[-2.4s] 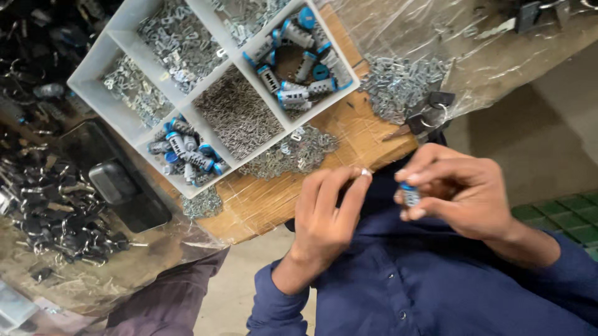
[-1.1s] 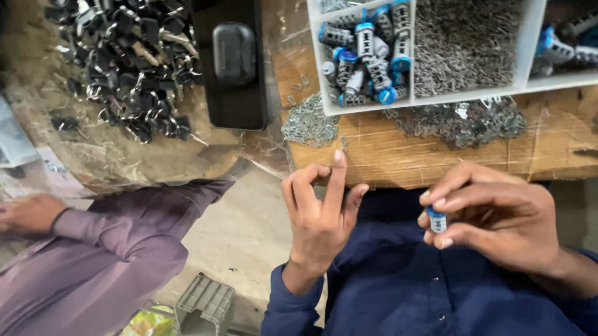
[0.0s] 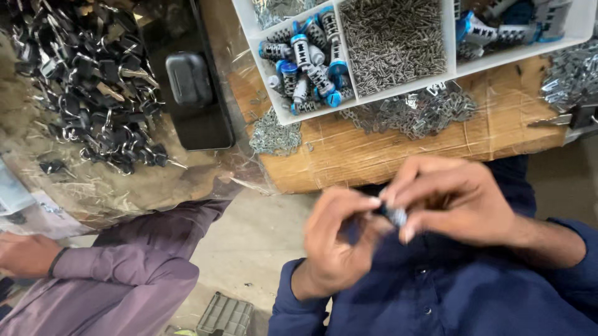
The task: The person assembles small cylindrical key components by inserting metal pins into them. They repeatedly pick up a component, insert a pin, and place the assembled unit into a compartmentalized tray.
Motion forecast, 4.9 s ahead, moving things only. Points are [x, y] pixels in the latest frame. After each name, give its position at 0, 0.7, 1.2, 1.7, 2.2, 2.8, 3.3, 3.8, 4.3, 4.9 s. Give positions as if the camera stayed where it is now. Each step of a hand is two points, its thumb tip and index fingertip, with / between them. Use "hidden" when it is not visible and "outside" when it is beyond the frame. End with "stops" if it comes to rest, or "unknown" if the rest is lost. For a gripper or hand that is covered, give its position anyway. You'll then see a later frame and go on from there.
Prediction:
grey lock cylinder with blue cap: [393, 215] [427, 191] [432, 200] [578, 193] [558, 182] [463, 186] [456, 191] [428, 190] outside [406, 203]
black-headed keys on a ring: [581, 117] [581, 117] [581, 117] [581, 117] [581, 117] [581, 117] [581, 117] [581, 117] outside [324, 215]
left hand: [379, 212]/[363, 194] [390, 194]/[392, 194] [418, 217]/[433, 209] [535, 137]/[556, 87] [496, 154]/[518, 116] [386, 175]/[392, 159] [383, 207]/[389, 185] [415, 207]/[428, 200] [571, 139]/[596, 106] [349, 210]/[344, 205]
right hand: [406, 229]/[396, 208] [431, 202]/[426, 175] [440, 213]/[431, 198] [565, 203]/[585, 173] [551, 199]/[567, 168] [467, 197]/[466, 173] [457, 203]/[456, 177] [435, 203]/[431, 177] outside [420, 200]/[407, 193]

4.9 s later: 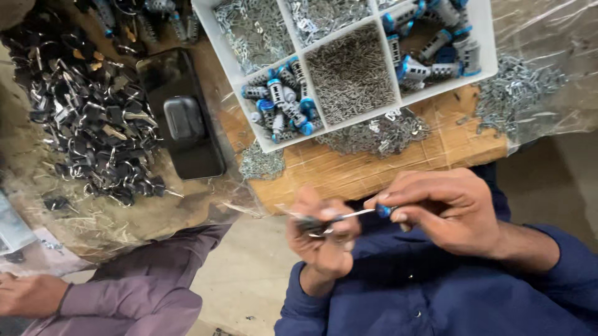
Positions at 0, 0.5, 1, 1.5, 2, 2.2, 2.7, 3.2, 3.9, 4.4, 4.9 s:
black-headed keys on a ring: [316, 226] [384, 306] hidden hidden hidden hidden hidden hidden hidden hidden hidden
grey lock cylinder with blue cap: hidden hidden [422, 52] [393, 33] [389, 38] [385, 37] [375, 60] [376, 69] [385, 39] [384, 43] [381, 50]
left hand: [335, 219]/[332, 215] [362, 256]/[394, 250] [367, 87]/[361, 74] [355, 81]/[355, 66] [360, 68]/[357, 58] [349, 66]/[354, 48] [361, 65]/[350, 58] [358, 67]/[346, 63] [354, 73]/[350, 61] [362, 62]/[356, 52] [366, 54]/[360, 46]
right hand: [400, 208]/[388, 201] [412, 226]/[397, 204] [431, 56]/[414, 24] [404, 30]/[386, 10] [392, 54]/[389, 11] [388, 58]/[384, 15] [382, 68]/[381, 37] [379, 76]/[387, 50] [389, 51]/[391, 15] [384, 55]/[388, 22] [385, 61]/[391, 30]

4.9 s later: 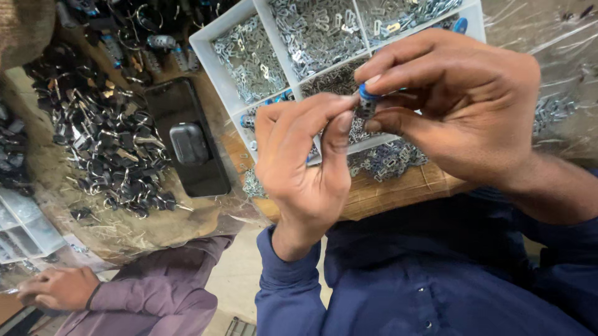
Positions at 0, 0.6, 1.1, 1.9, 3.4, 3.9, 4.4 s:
grey lock cylinder with blue cap: [367, 103] [364, 112] [357, 110] [363, 96] [364, 117] [367, 121] [367, 98]
left hand: [351, 109]/[345, 102] [357, 111]/[347, 107] [347, 112]/[338, 107] [346, 114]/[331, 109] [344, 127]/[320, 133] [348, 131]/[321, 137] [332, 106]/[320, 104]
right hand: [372, 112]/[377, 86] [364, 119]/[372, 98] [362, 115]/[361, 97] [371, 104]/[373, 76] [358, 128]/[372, 104] [364, 127]/[380, 107] [371, 102]/[372, 83]

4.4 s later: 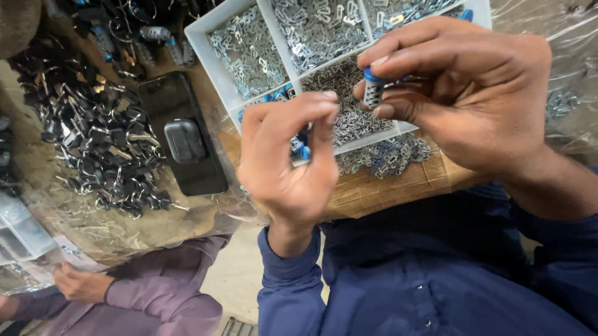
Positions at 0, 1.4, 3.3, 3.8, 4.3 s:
grey lock cylinder with blue cap: [374, 89] [373, 102] outside outside outside
black-headed keys on a ring: hidden hidden hidden [547, 223] [558, 153]
left hand: [337, 97]/[326, 95] [350, 111]/[311, 120] unknown
right hand: [377, 93]/[379, 74] [378, 113]/[384, 92] outside outside outside

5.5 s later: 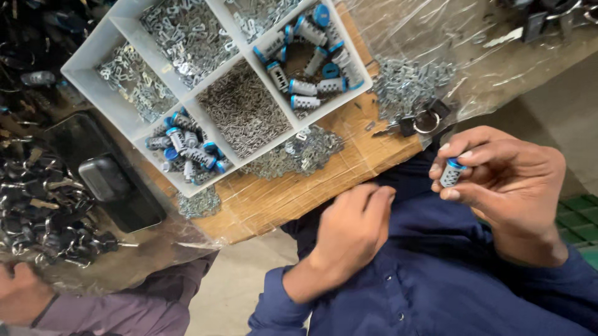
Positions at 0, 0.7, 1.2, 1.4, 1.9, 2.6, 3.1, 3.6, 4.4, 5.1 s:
grey lock cylinder with blue cap: [452, 174] [383, 205] [359, 213] [372, 206] [430, 183] [353, 214] [374, 231] [393, 215] [429, 148] [376, 227]
left hand: [383, 200]/[383, 183] [332, 225]/[327, 221] [291, 214]/[287, 213] [306, 214]/[305, 210] [359, 176]/[366, 161] [332, 222]/[325, 223] [365, 233]/[364, 223] [385, 208]/[376, 183] [365, 175]/[363, 154] [338, 191]/[325, 171]
right hand: [443, 183]/[456, 163] [391, 218]/[387, 194] [366, 223]/[357, 198] [382, 217]/[375, 193] [430, 195]/[437, 169] [364, 225]/[354, 201] [382, 241]/[370, 223] [403, 227]/[393, 202] [428, 157]/[434, 127] [380, 240]/[373, 218]

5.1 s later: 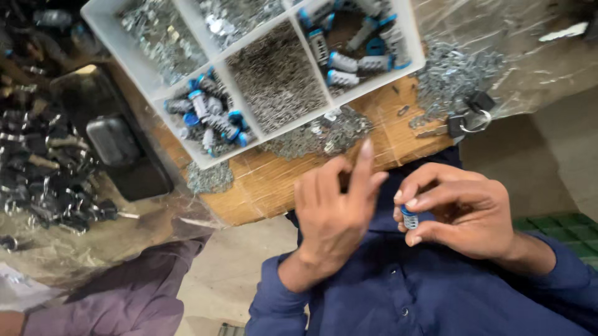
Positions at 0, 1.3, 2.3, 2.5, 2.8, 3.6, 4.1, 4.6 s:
grey lock cylinder with blue cap: [409, 217] [415, 205] [369, 245] [341, 230] [338, 235] [366, 209] [370, 206] [370, 218]
left hand: [373, 175]/[366, 151] [408, 194]/[407, 170] [367, 242]/[356, 227] [290, 224]/[276, 220] [255, 214]/[224, 201] [322, 217]/[320, 212] [360, 218]/[360, 212] [352, 214]/[343, 196]
right hand: [410, 230]/[409, 206] [421, 226]/[422, 198] [380, 248]/[368, 227] [353, 243]/[337, 222] [343, 244]/[327, 222] [372, 224]/[365, 197] [376, 221]/[369, 194] [380, 232]/[369, 212]

